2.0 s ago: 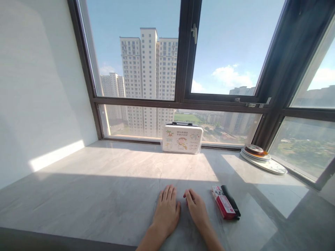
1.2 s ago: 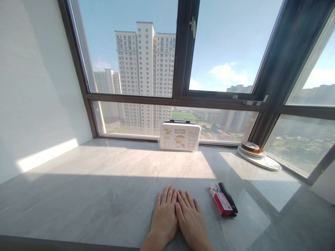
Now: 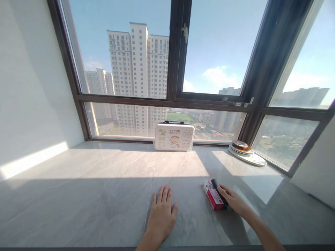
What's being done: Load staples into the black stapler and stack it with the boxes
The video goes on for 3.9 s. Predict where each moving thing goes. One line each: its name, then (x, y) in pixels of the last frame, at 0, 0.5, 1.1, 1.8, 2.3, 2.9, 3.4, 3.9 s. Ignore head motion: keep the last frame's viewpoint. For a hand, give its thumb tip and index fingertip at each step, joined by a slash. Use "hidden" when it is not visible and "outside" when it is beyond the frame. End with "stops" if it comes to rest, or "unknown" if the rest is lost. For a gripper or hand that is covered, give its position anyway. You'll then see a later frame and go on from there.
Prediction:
black stapler: (220, 194) (183, 193) (182, 197) (182, 198) (184, 205) (189, 203) (167, 200) (185, 194)
red staple box: (216, 197) (177, 196) (162, 194) (137, 206) (143, 192) (139, 195) stops
red staple box: (217, 206) (177, 205) (161, 201) (149, 183) stops
red staple box: (217, 208) (177, 208) (170, 204) (163, 199) (163, 199) (166, 199) (171, 211) (173, 210)
small white printed box: (208, 185) (176, 184) (168, 179) stops
left hand: (177, 203)/(173, 189) (169, 195)/(167, 186) (164, 197)/(162, 191) (139, 205)/(136, 201) (148, 191)/(143, 189) (169, 201)/(164, 195) (171, 216)/(175, 200) (170, 218)/(172, 208)
right hand: (219, 186)/(218, 188) (182, 188)/(180, 194) (183, 193)/(181, 197) (182, 194)/(181, 200) (184, 200)/(182, 204) (188, 198)/(187, 192) (166, 189)/(168, 189) (200, 194)/(198, 202)

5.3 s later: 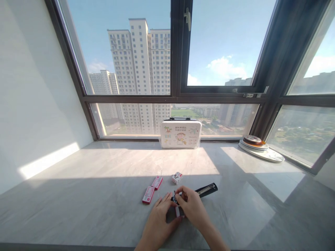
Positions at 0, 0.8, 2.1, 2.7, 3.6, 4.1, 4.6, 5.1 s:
black stapler: (198, 193) (194, 196) (181, 194) (190, 193) (204, 207) (193, 200) (154, 198) (152, 198)
red staple box: (148, 195) (148, 195) (148, 195) hidden hidden hidden (141, 196) hidden
red staple box: (157, 182) (157, 182) (157, 182) (157, 182) (166, 179) (168, 184) (141, 187) (140, 186)
red staple box: (180, 211) (189, 211) (187, 211) (156, 194) hidden hidden (147, 199) (146, 202)
small white printed box: (177, 178) (177, 178) (177, 178) (177, 178) (179, 177) (178, 184) (148, 188) (147, 188)
left hand: (179, 220)/(180, 208) (175, 207)/(174, 218) (189, 217)/(188, 208) (159, 197)/(157, 193) (178, 189)/(177, 174) (180, 195)/(181, 184) (147, 200)/(151, 188) (144, 198)/(149, 189)
right hand: (178, 196)/(177, 197) (197, 201)/(201, 217) (179, 197)/(183, 192) (186, 194)/(191, 192) (196, 195)/(200, 203) (193, 192)/(190, 195) (156, 195)/(152, 191) (154, 194)/(151, 191)

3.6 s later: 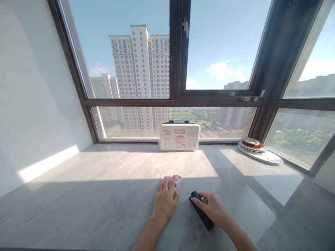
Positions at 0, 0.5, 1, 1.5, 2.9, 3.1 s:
black stapler: (202, 210) (191, 203) (153, 201) stops
red staple box: hidden hidden (139, 199) hidden hidden (134, 210)
red staple box: (164, 181) (166, 187) (141, 190) (140, 189) (139, 191) (139, 192)
red staple box: hidden hidden (147, 202) (146, 205) (144, 210) (143, 209)
small white printed box: (176, 180) (176, 187) (148, 191) stops
left hand: (176, 192)/(175, 177) (178, 198)/(179, 187) (145, 203)/(149, 191) (142, 201)/(147, 192) (139, 201)/(142, 191) (171, 213)/(178, 209)
right hand: (194, 198)/(198, 205) (191, 195)/(188, 198) (155, 198)/(150, 194) (152, 197)/(149, 194) (190, 200)/(186, 196) (204, 202)/(200, 195)

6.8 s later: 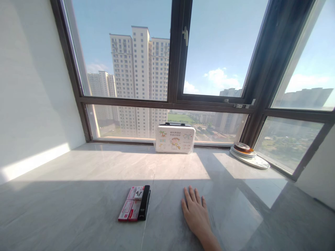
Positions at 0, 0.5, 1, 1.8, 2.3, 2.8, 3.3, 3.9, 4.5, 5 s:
black stapler: (144, 202) (144, 202) (144, 202) (172, 204) (184, 195) stops
red staple box: (135, 211) (135, 211) (135, 211) (135, 211) (135, 211) (153, 217) (185, 212) (177, 215) (185, 215) (183, 216)
strip of metal staples: hidden hidden hidden hidden hidden hidden hidden hidden (187, 213) (177, 207)
right hand: (184, 200)/(185, 188) (185, 201)/(186, 190) (143, 195)/(146, 189) (170, 196)/(170, 194) (207, 191)/(201, 190) (185, 214)/(183, 215) (194, 207)/(196, 216) (183, 213)/(179, 214) (192, 220)/(190, 211) (181, 219)/(181, 211)

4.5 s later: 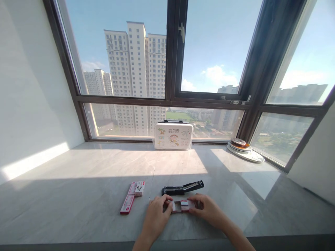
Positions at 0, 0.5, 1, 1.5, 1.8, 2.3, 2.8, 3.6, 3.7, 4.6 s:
black stapler: (183, 189) (183, 189) (181, 190) (182, 190) (182, 192) (171, 192) (190, 194) (180, 201) stops
red staple box: (127, 204) (127, 204) (127, 204) (127, 204) (127, 204) (127, 204) (127, 204) (127, 204) (127, 204) (142, 214)
red staple box: (183, 206) (182, 206) (179, 206) (179, 206) (179, 206) (179, 206) (181, 214) (171, 209) (173, 206) (174, 212)
strip of metal staples: (185, 204) (176, 199) (167, 194) (168, 193) hidden hidden hidden hidden hidden hidden
left hand: (170, 203)/(173, 201) (163, 192)/(161, 187) (168, 199)/(167, 195) (168, 199)/(166, 195) (168, 200)/(166, 197) (167, 200)/(165, 198) (175, 220)/(193, 214) (185, 225)/(171, 202) (187, 225)/(173, 201) (139, 225)/(144, 215)
right hand: (190, 210)/(188, 202) (179, 209)/(179, 203) (170, 193)/(167, 193) (175, 193)/(176, 194) (197, 181)/(195, 187) (168, 195)/(173, 190) (184, 187)/(191, 195) (181, 198)/(177, 196) (180, 197)/(176, 196) (181, 199)/(180, 197)

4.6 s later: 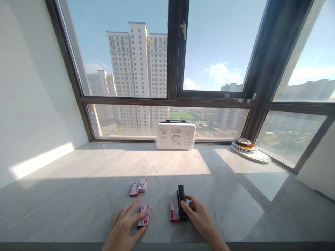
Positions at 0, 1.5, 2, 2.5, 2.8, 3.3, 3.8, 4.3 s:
black stapler: (182, 203) (182, 201) (182, 202) (181, 202) (181, 202) (198, 199) (229, 197) (228, 198)
red staple box: (144, 215) (176, 213) (176, 213) (176, 213) (175, 219) (194, 216) (226, 211) (227, 211)
red staple box: (134, 189) (167, 206) (175, 206) (175, 208) (174, 208) (192, 205) (225, 202) (224, 202)
red staple box: (174, 211) (174, 211) (174, 211) (174, 211) (174, 221) (193, 218) (226, 214) (227, 214)
small white printed box: (142, 185) (142, 185) (142, 185) (156, 189) (170, 193) (187, 190) (216, 188) (215, 189)
left hand: (141, 227)/(146, 217) (169, 216)/(168, 198) (176, 208)/(171, 189) (156, 184)/(152, 195) (170, 188)/(168, 202) (186, 187)/(185, 197) (218, 189)/(213, 193) (181, 177)/(177, 178)
right hand: (183, 202)/(183, 199) (182, 204)/(182, 200) (187, 203)/(186, 197) (181, 228)/(184, 198) (178, 224)/(177, 208) (197, 219)/(196, 210) (228, 215)/(223, 204) (235, 230)/(245, 240)

